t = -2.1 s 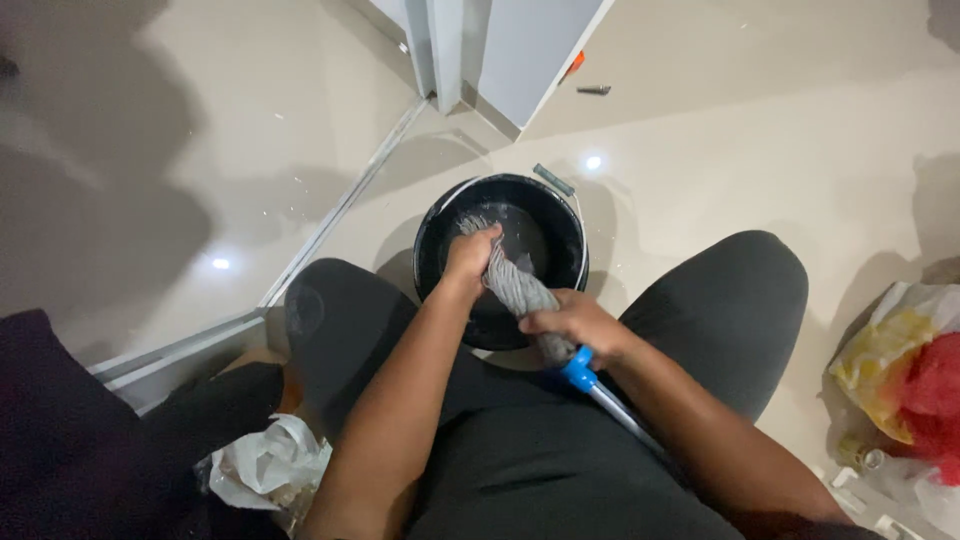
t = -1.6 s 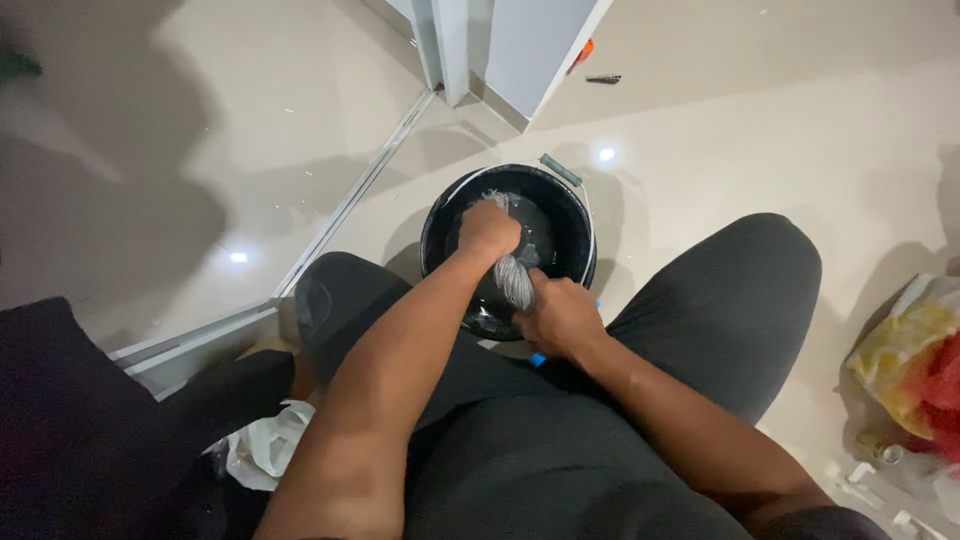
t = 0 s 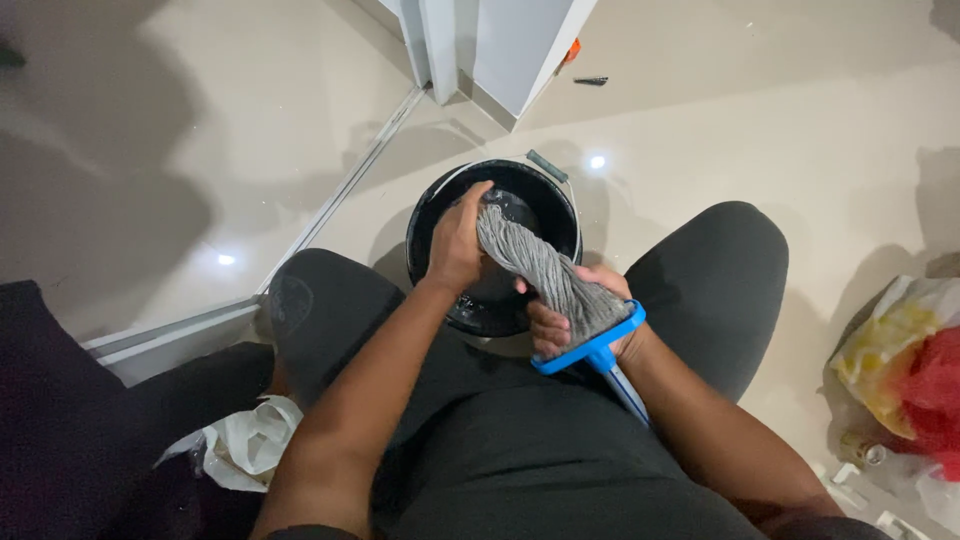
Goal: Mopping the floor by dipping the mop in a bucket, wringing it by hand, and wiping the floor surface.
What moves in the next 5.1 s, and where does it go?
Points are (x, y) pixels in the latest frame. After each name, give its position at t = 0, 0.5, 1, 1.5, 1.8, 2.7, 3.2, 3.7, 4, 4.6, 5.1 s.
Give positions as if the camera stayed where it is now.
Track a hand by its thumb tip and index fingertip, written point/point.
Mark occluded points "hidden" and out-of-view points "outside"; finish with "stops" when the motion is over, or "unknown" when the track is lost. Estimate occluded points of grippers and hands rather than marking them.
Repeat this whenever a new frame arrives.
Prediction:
grey string mop with blue clamp and long handle: (578, 303) (548, 263) (521, 234) (524, 219) (518, 220) (516, 230) (518, 234) (527, 242) (552, 245) (368, 146) outside
left hand: (505, 234)/(493, 190) (487, 233)/(494, 217) (478, 237)/(478, 223) (501, 245)/(495, 239) (503, 251)/(508, 230) (499, 237)/(499, 226) (503, 233)/(499, 229) (480, 225)/(485, 218) (481, 185)/(480, 185) (116, 5)/outside outside
right hand: (580, 266)/(520, 288) (537, 281)/(544, 271) (517, 268)/(537, 244) (534, 233)/(548, 214) (533, 232)/(542, 216) (524, 246)/(539, 227) (526, 247)/(541, 234) (513, 274)/(534, 225) (555, 336)/(560, 252) (768, 353)/(758, 341) (723, 519)/(676, 514)

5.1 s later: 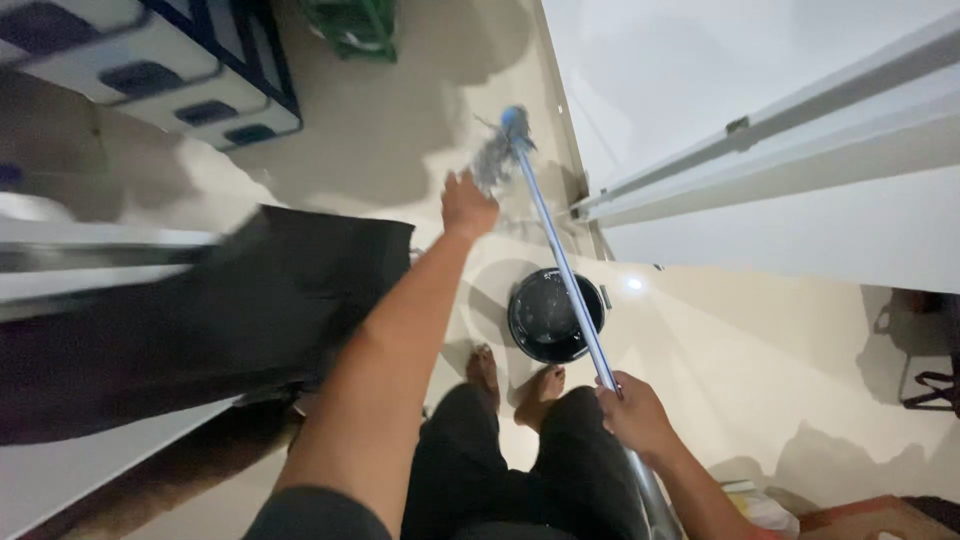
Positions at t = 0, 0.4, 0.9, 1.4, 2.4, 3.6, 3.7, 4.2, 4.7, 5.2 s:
grey string mop with blue clamp and long handle: (547, 233) (549, 212) outside outside outside outside outside outside outside outside
left hand: (486, 198)/(465, 172) (469, 201)/(461, 188) (436, 113)/(429, 122) (408, 122)/(404, 134) (403, 94)/(402, 106) (370, 37)/(370, 52) (378, 42)/(377, 56) (419, 88)/(415, 98) (403, 110)/(401, 121) (388, 118)/(385, 125)
right hand: (602, 388)/(594, 392) (578, 312)/(581, 323) outside outside (518, 27)/(529, 22) outside outside (566, 121)/(579, 128) (565, 9)/(557, 7) (569, 98)/(562, 107)

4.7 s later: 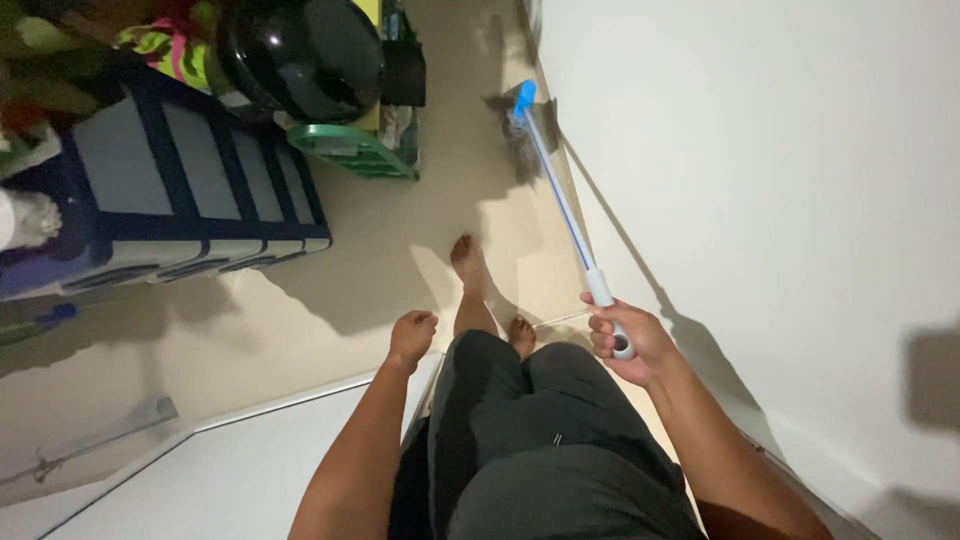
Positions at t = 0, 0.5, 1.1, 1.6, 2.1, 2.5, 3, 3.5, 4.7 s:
grey string mop with blue clamp and long handle: (543, 153) (551, 210) (556, 209) (506, 84) outside (460, 34) (441, 38) (439, 32) outside
green plastic rack loaded with items: (363, 123) (363, 123) (363, 123) (363, 123) (363, 123) (372, 114) (380, 88) (370, 77) outside
left hand: (439, 316)/(436, 313) (426, 330)/(422, 324) (410, 346)/(405, 343) (372, 287)/(370, 290) (324, 173)/(319, 173) (328, 160)/(312, 163) (336, 145)/(319, 134) (333, 146)/(311, 138) outside
right hand: (596, 311)/(588, 301) (595, 321)/(588, 318) (598, 325)/(605, 330) (554, 196)/(569, 207) (496, 69)/(512, 82) (534, 152)/(551, 158) (537, 125)/(545, 143) (526, 108)/(542, 124) (529, 31)/(539, 46)

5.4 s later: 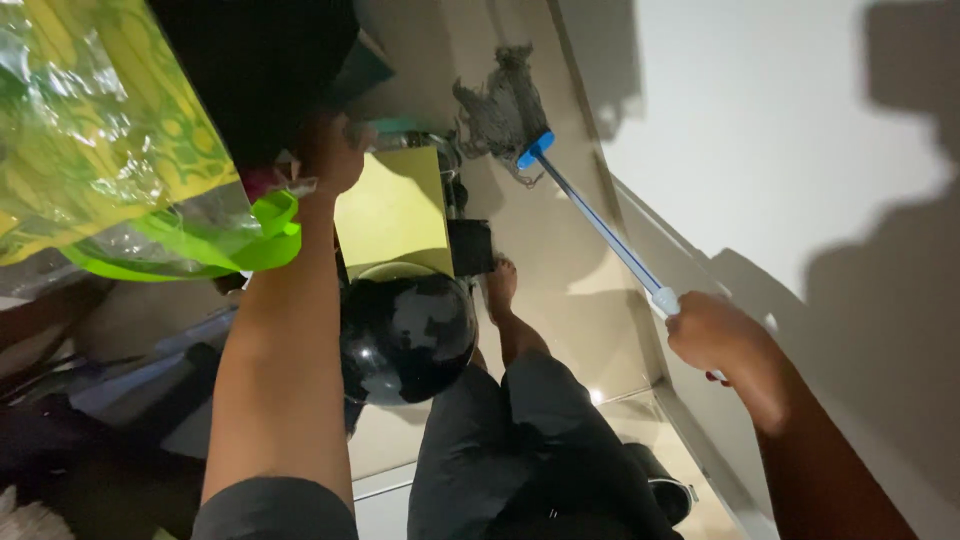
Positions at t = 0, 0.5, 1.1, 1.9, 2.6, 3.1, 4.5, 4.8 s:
grey string mop with blue clamp and long handle: (559, 180) (563, 180) (532, 172) (468, 167) (523, 326) (579, 398) (599, 480) (612, 497)
green plastic rack loaded with items: (408, 240) (398, 238) (386, 233) (418, 235) stops
left hand: (366, 128)/(351, 121) (328, 131)/(324, 133) (312, 138)/(290, 128) (329, 192)/(318, 180) (361, 384)/(347, 361) (417, 503)/(412, 480) (471, 523)/(469, 509) outside/(513, 533)
right hand: (663, 333)/(682, 341) (664, 321)/(682, 338) (654, 312)/(658, 331) (569, 326)/(581, 299) (606, 486)/(617, 472) outside/(656, 527) outside outside

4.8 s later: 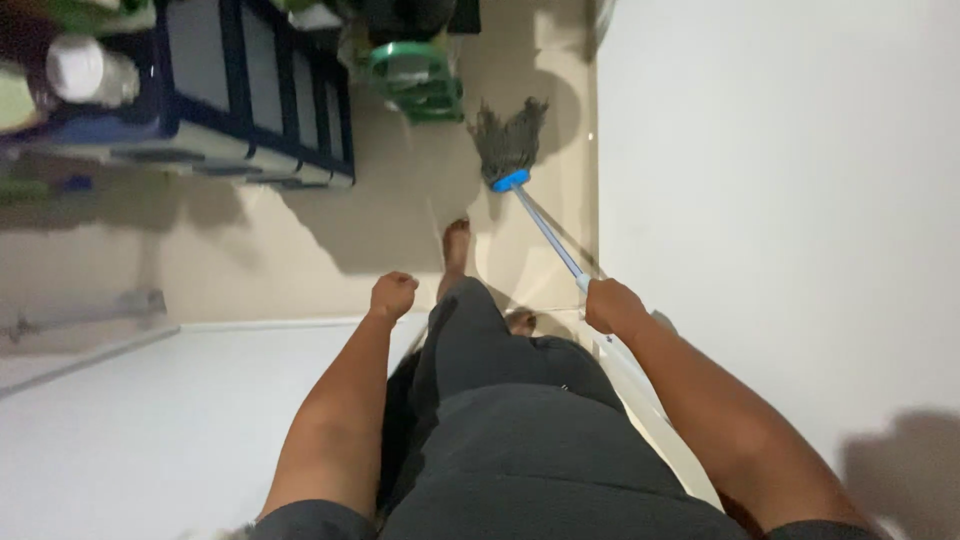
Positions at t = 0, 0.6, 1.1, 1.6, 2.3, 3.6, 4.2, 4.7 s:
grey string mop with blue clamp and long handle: (523, 198) (442, 190) (384, 178) (351, 188) (492, 226) (584, 205) (600, 218) (631, 158)
left hand: (417, 281)/(414, 281) (411, 303)/(412, 305) (394, 297)/(396, 300) (394, 301)/(396, 303) (450, 300)/(448, 298) (424, 278)/(420, 277) (397, 273)/(396, 274) (408, 252)/(408, 249)
right hand: (591, 310)/(596, 299) (526, 282)/(530, 259) (472, 258)/(478, 238) (461, 266)/(454, 241) (597, 298)/(593, 275) (610, 346)/(618, 344) (616, 322)/(618, 325) (668, 295)/(671, 297)

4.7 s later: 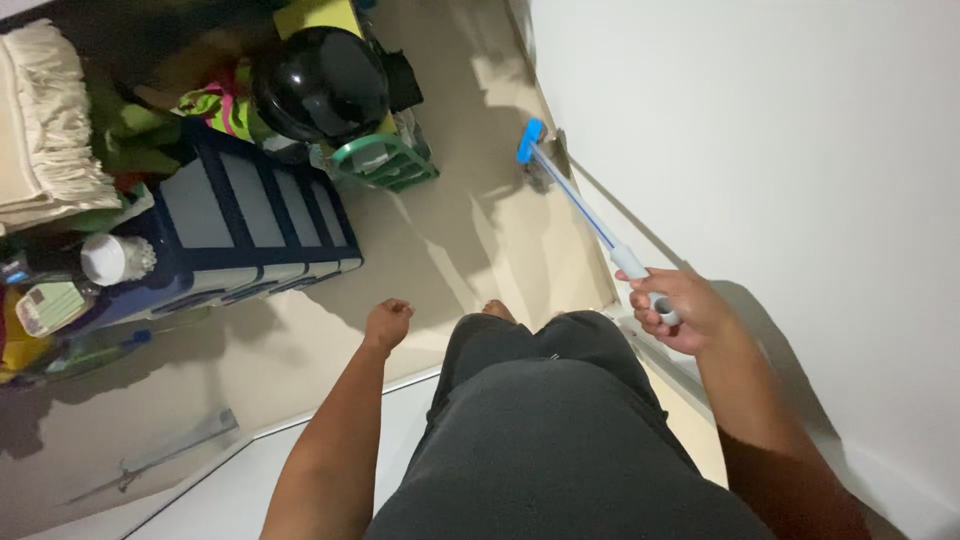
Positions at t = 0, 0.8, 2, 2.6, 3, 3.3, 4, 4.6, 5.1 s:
grey string mop with blue clamp and long handle: (554, 172) (548, 165) (541, 204) (533, 165) (552, 205) (556, 217) (509, 229) (477, 200) (441, 239)
left hand: (409, 309)/(410, 306) (385, 346)/(381, 346) (411, 332)/(413, 335) (415, 317)/(414, 314) (402, 332)/(401, 333) (412, 329)/(410, 328) (423, 343)/(421, 343) (413, 362)/(412, 361) (433, 357)/(430, 355)
right hand: (630, 281)/(634, 281) (599, 276)/(599, 281) (635, 335)/(633, 335) (631, 271)/(602, 268) (603, 311)/(620, 288) (619, 331)/(624, 321) (568, 311)/(577, 304) (534, 279)/(543, 277) (506, 318)/(510, 308)

